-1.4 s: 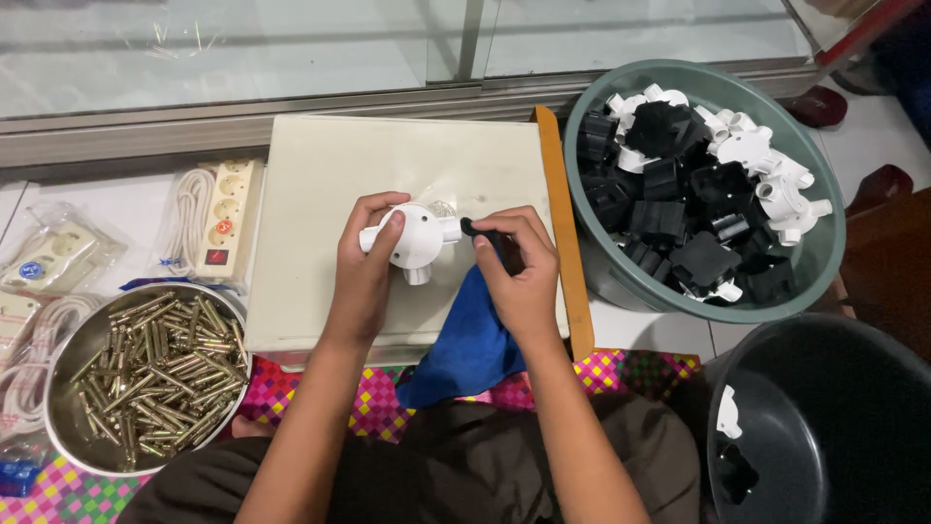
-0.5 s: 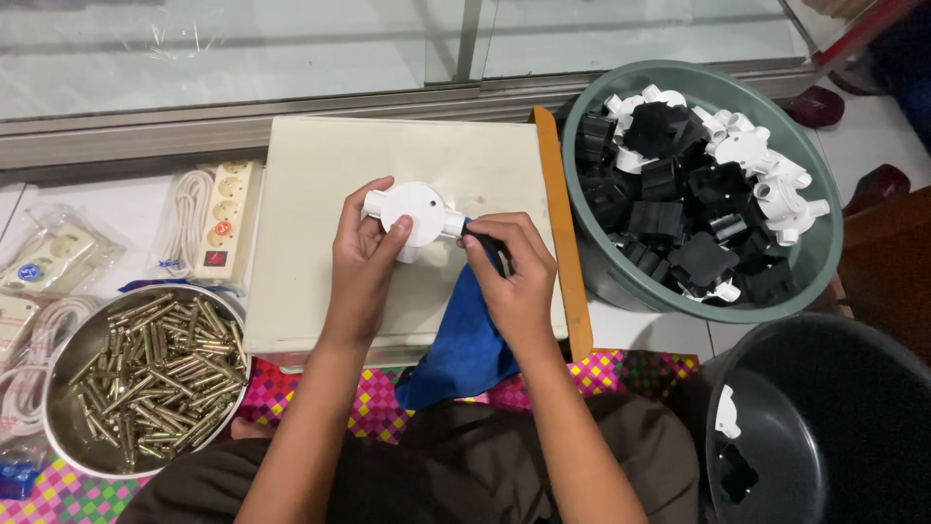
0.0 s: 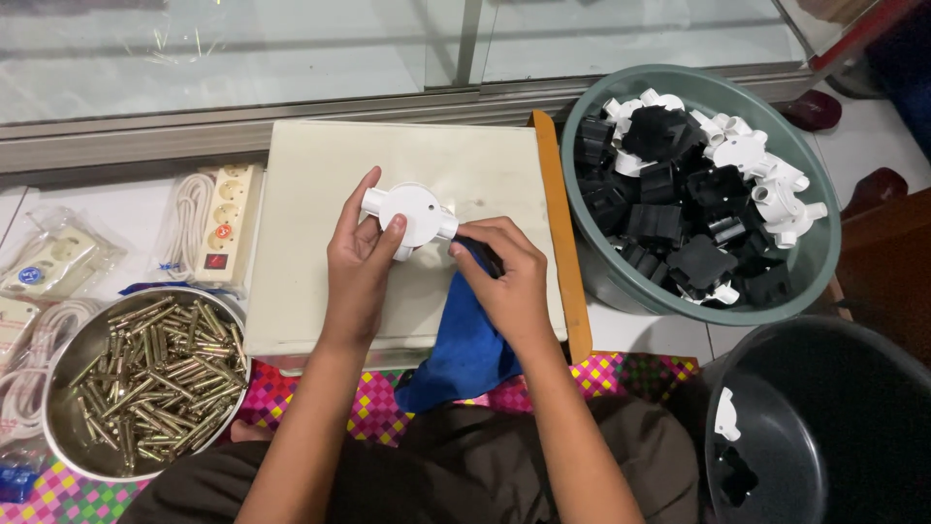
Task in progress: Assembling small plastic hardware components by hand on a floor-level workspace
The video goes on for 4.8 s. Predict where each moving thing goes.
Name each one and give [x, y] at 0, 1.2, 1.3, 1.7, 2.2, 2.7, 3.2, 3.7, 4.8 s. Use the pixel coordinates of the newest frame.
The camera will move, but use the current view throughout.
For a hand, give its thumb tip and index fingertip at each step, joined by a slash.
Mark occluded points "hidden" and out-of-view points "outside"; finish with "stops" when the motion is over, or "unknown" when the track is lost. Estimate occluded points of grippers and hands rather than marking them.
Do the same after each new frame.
white three-way round junction box: [410, 217] [430, 218] [431, 216] [427, 214] [421, 213] [424, 209] [421, 214] [417, 223] [424, 228]
left hand: [399, 217]/[375, 173] [422, 229]/[404, 172] [421, 227]/[397, 169] [419, 224]/[387, 169] [411, 221]/[390, 179] [408, 221]/[389, 180] [410, 231]/[383, 180] [402, 228]/[388, 185] [423, 226]/[405, 187]
right hand: [453, 246]/[453, 230] [462, 248]/[469, 231] [464, 243]/[471, 228] [463, 243]/[467, 227] [457, 246]/[461, 229] [456, 249]/[460, 232] [460, 251]/[459, 234] [486, 240]/[479, 223] [453, 253]/[439, 250]

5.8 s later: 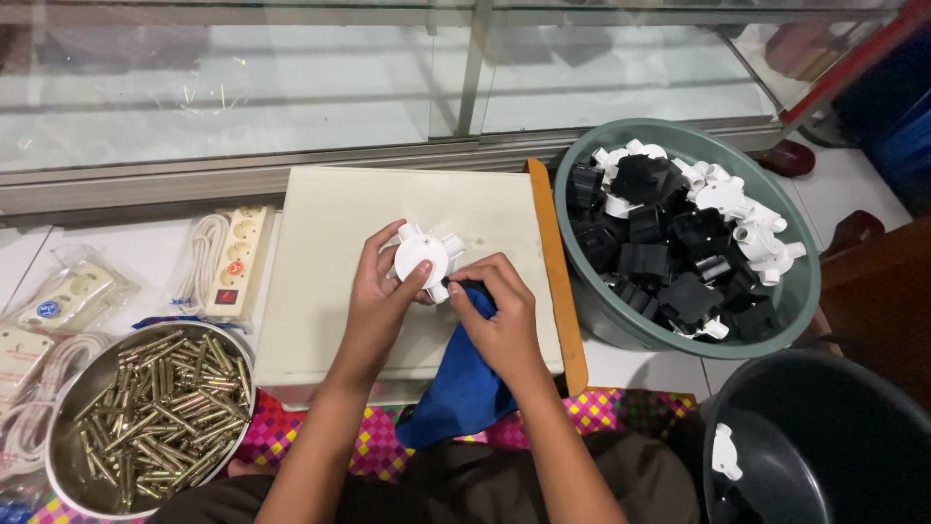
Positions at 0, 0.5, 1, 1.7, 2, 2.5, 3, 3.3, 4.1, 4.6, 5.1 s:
left hand: [428, 264]/[402, 225] [433, 267]/[401, 220] [427, 263]/[406, 217] [435, 269]/[407, 223] [438, 269]/[410, 226] [446, 280]/[410, 216] [429, 269]/[413, 238] [430, 272]/[413, 251] [432, 272]/[421, 249] [437, 275]/[428, 247] [433, 270]/[420, 236]
right hand: [452, 284]/[452, 279] [446, 286]/[448, 279] [458, 275]/[456, 268] [458, 277]/[453, 271] [455, 280]/[454, 274] [463, 271]/[461, 258] [458, 279]/[456, 269] [467, 275]/[465, 268] stops

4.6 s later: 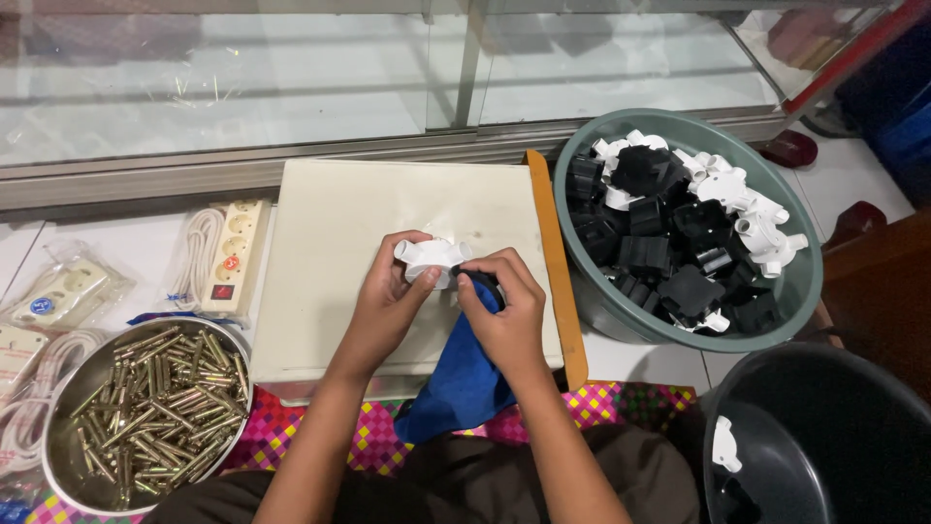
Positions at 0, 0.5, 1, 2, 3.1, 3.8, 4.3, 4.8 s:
left hand: [435, 270]/[427, 243] [431, 266]/[419, 232] [431, 268]/[424, 239] [428, 263]/[425, 239] [437, 272]/[419, 239] [438, 271]/[422, 238] [434, 274]/[407, 220] [448, 287]/[385, 219]

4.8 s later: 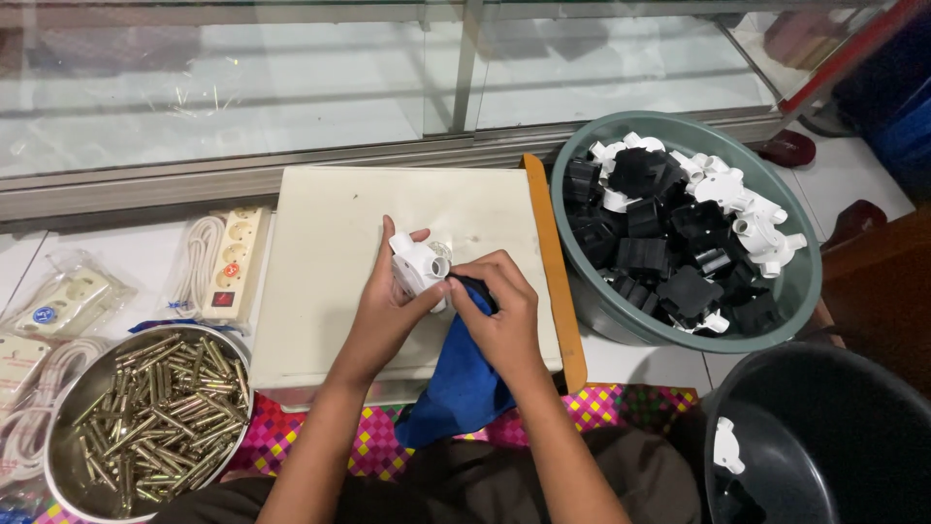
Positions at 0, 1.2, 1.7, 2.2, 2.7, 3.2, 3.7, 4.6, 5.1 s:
white three-way round junction box: [419, 266] [434, 262] [437, 265] [435, 263] [440, 269] [436, 268] [440, 269] [438, 268] [438, 256]
left hand: [445, 291]/[382, 224] [440, 285]/[413, 228] [441, 287]/[424, 229] [441, 284]/[420, 230] [437, 291]/[427, 233] [434, 289]/[425, 230] [432, 285]/[431, 235] [442, 283]/[424, 240] [445, 270]/[421, 236]

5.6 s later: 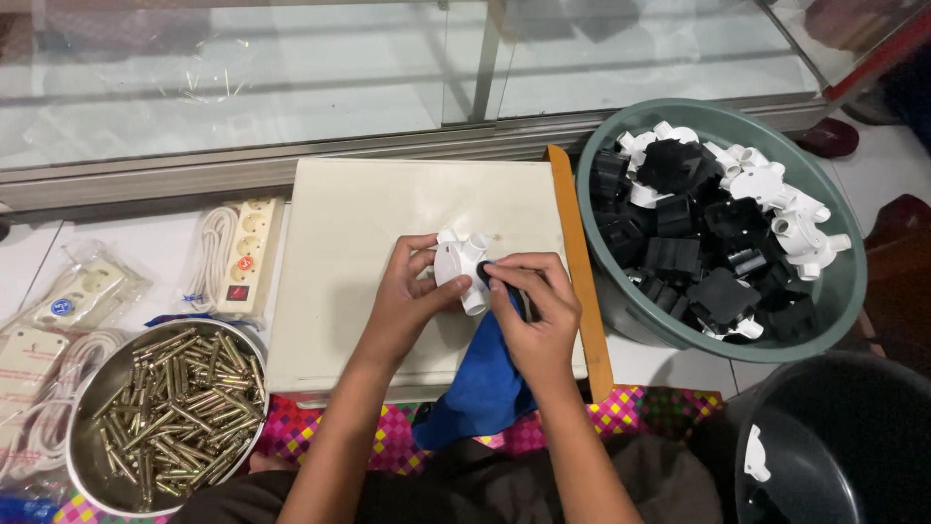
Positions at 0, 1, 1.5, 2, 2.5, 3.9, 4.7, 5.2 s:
left hand: [467, 281]/[441, 243] [470, 284]/[451, 244] [460, 271]/[446, 243] [459, 274]/[445, 240] [457, 274]/[440, 240] [473, 297]/[450, 238] stops
right hand: [494, 275]/[487, 265] [492, 282]/[486, 268] [480, 292]/[475, 282] [478, 288]/[476, 281] [478, 286]/[471, 280] [497, 281]/[491, 272] [493, 284]/[484, 278] [504, 279]/[502, 273]

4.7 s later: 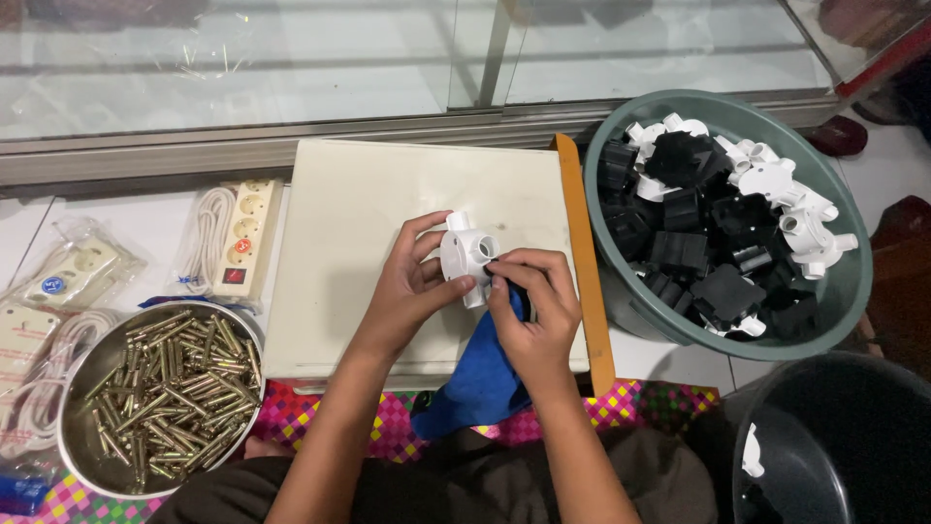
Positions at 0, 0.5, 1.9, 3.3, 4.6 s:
left hand: [476, 285]/[452, 217] [481, 290]/[455, 219] [475, 277]/[449, 220] [470, 268]/[446, 220] [446, 250]/[441, 224]
right hand: [498, 270]/[489, 264] [510, 266]/[508, 260] [499, 269]/[491, 262] [484, 274]/[484, 267] [482, 281]/[477, 276]

